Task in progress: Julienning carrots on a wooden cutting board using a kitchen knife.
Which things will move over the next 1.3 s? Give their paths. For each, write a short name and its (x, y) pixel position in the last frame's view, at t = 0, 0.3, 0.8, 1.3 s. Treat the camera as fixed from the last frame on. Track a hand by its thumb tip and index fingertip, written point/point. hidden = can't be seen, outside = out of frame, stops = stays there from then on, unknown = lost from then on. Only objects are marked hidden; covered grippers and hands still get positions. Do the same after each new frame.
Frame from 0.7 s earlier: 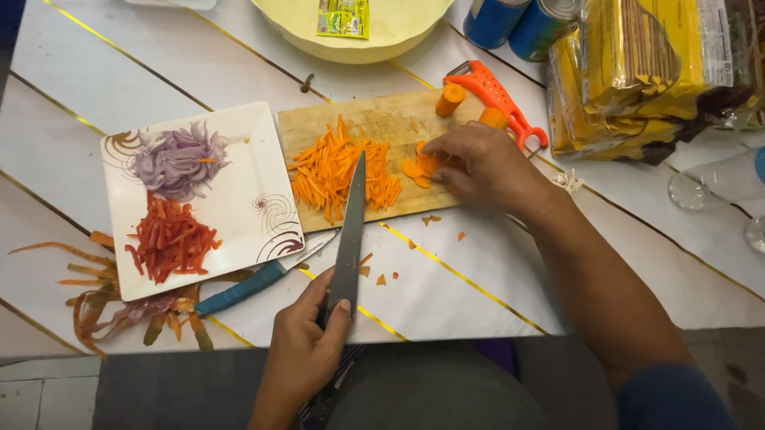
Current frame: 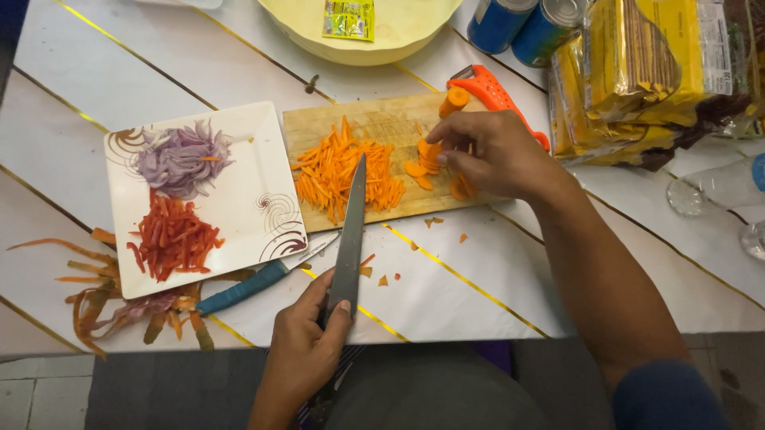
right hand: (440, 160)/(430, 145) (419, 169)/(409, 151) (444, 170)/(427, 145) (436, 167)/(430, 162)

